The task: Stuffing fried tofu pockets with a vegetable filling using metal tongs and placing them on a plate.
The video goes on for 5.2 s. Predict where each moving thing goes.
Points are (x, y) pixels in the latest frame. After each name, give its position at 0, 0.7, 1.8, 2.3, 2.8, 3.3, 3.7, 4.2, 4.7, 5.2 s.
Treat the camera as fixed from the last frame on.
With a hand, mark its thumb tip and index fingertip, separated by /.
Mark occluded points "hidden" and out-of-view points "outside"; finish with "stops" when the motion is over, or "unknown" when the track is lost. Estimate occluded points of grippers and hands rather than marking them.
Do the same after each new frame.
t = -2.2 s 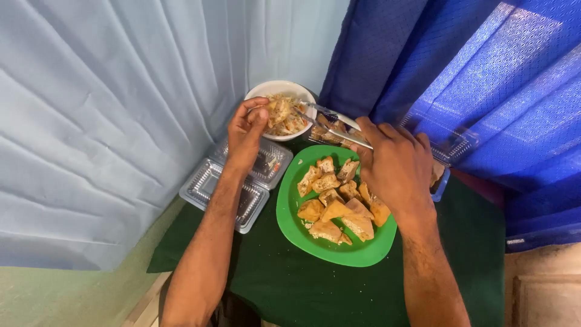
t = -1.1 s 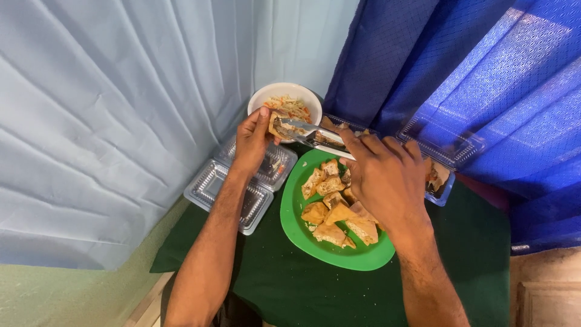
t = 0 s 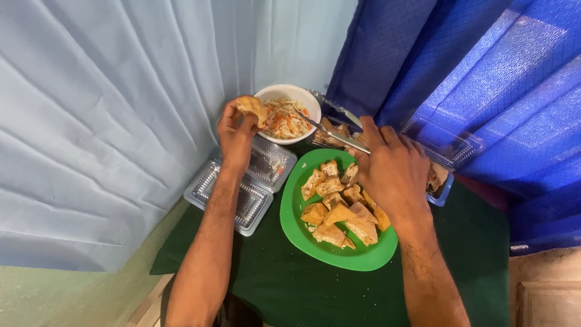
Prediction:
metal tongs: (341, 126) (337, 125) (327, 121) (325, 132) (319, 134) (315, 138) (313, 138) (325, 131) (319, 128) (304, 118)
fried tofu pocket: (252, 110) (269, 120) (270, 115) (270, 112) (276, 111) (277, 112) (275, 114) (259, 100) (253, 100) (252, 102)
left hand: (255, 113)/(249, 99) (265, 118)/(267, 103) (272, 116)/(265, 103) (269, 120)/(265, 96) (277, 126)/(271, 101) (278, 129)/(274, 99) (282, 130)/(276, 102) (258, 107)/(246, 91) (254, 111)/(244, 95) (251, 111)/(244, 97)
right hand: (353, 152)/(365, 121) (355, 149)/(359, 123) (333, 146)/(347, 122) (345, 157)/(347, 128) (333, 157)/(339, 130) (329, 164)/(336, 140) (325, 166)/(333, 145) (336, 159)/(348, 128) (345, 142)/(340, 124) (322, 135)/(318, 113)

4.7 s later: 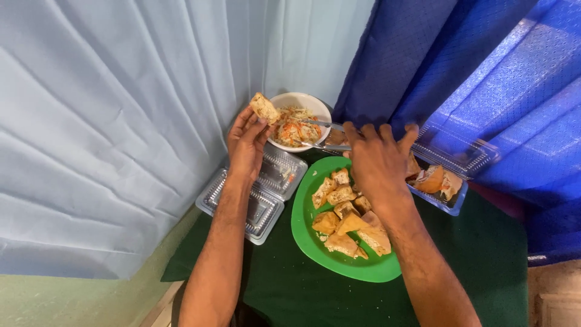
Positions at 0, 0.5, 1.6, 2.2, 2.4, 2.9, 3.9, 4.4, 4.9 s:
metal tongs: (330, 135) (315, 126) (317, 129) (323, 118) (312, 130) (316, 131) (307, 134) (315, 126) (329, 136)
fried tofu pocket: (264, 108) (263, 110) (261, 112) (263, 114) (263, 112) (262, 113) (273, 115) (269, 114) (259, 122)
left hand: (265, 119)/(256, 103) (262, 120)/(255, 105) (260, 121)/(253, 111) (261, 120)/(255, 110) (263, 119)/(254, 110) (264, 119)/(254, 109) (278, 127)/(268, 109) (269, 123)/(261, 108) (262, 127)/(256, 114)
right hand: (356, 150)/(351, 131) (332, 143)/(329, 121) (340, 143)/(337, 124) (336, 140)/(348, 124) (328, 149)/(335, 131) (327, 150)/(334, 136) (320, 153)/(327, 136) (331, 150)/(343, 129) (343, 156)/(352, 137)

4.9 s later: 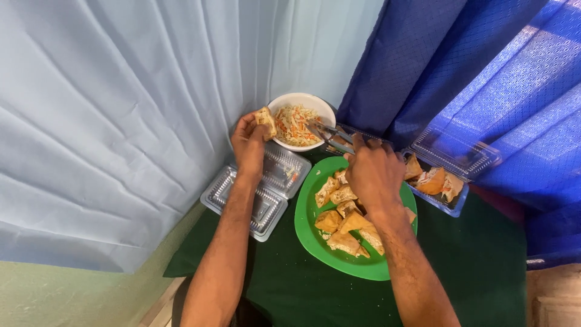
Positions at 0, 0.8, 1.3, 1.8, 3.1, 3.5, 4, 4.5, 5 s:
metal tongs: (334, 136) (316, 132) (316, 131) (322, 130) (311, 130) (320, 127) (329, 128) (334, 129) (337, 129)
right hand: (348, 157)/(357, 138) (330, 152)/(337, 138) (331, 153)/(336, 139) (338, 149)/(341, 134) (326, 152)/(335, 130) (332, 152)/(344, 130) (341, 149)/(354, 131) (345, 151)/(359, 132) (347, 152)/(358, 131)

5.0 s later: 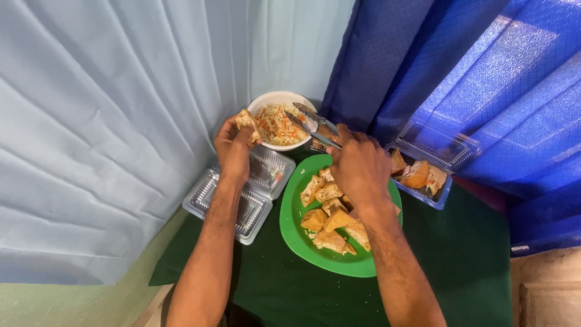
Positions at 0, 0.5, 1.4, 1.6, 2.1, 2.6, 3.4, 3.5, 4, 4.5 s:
metal tongs: (319, 127) (317, 128) (309, 121) (305, 121) (307, 128) (298, 124) (294, 129) (289, 131) (294, 136) (292, 137)
left hand: (252, 126)/(247, 115) (241, 122)/(240, 112) stops
right hand: (329, 150)/(340, 128) (331, 151)/(339, 130) (323, 138)/(329, 124) (318, 138)/(324, 123) (322, 147)/(327, 129) (316, 142)/(319, 122) (306, 151)/(306, 132) (301, 152)/(301, 133) (315, 154)/(313, 131) (310, 156)/(311, 133)

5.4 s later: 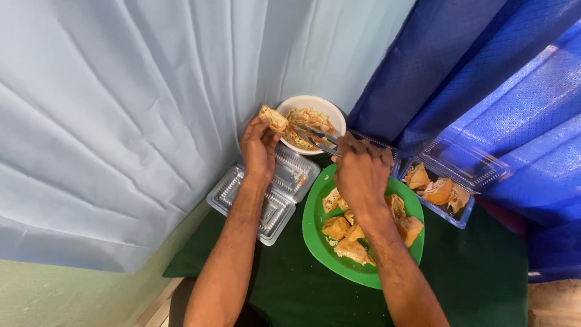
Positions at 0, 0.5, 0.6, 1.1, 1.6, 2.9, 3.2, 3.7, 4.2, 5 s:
metal tongs: (320, 138) (314, 135) (314, 134) (314, 134) (332, 132) (330, 127) (337, 127) (316, 138) (336, 137) (329, 141)
right hand: (333, 157)/(340, 145) (334, 151)/(333, 134) (333, 151)/(333, 132) (335, 151)/(331, 132) (353, 150)/(354, 132) (346, 146)/(348, 131) (349, 151)/(350, 134) (335, 156)/(336, 140) (354, 159)/(358, 134) (350, 159)/(349, 139)

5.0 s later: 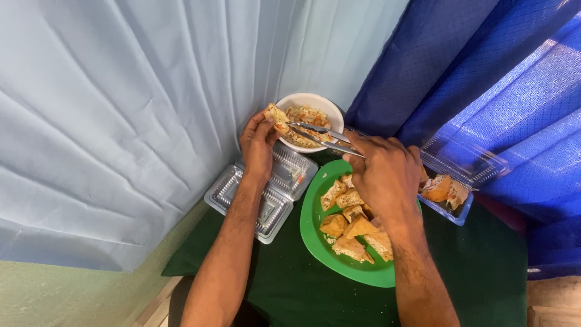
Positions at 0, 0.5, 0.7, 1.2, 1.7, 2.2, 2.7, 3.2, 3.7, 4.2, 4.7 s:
metal tongs: (327, 138) (317, 138) (320, 140) (354, 126) (346, 126) (342, 125) (320, 132) (308, 136) (330, 125) (341, 127) (339, 133)
right hand: (348, 155)/(347, 135) (339, 159)/(337, 137) (342, 162)/(340, 138) (368, 151)/(376, 128) (367, 146)/(367, 126) (360, 144)/(363, 129) (340, 151)/(341, 132) (326, 155)/(330, 134) (350, 149)/(357, 126) (359, 146)/(367, 129) (355, 151)/(360, 135)

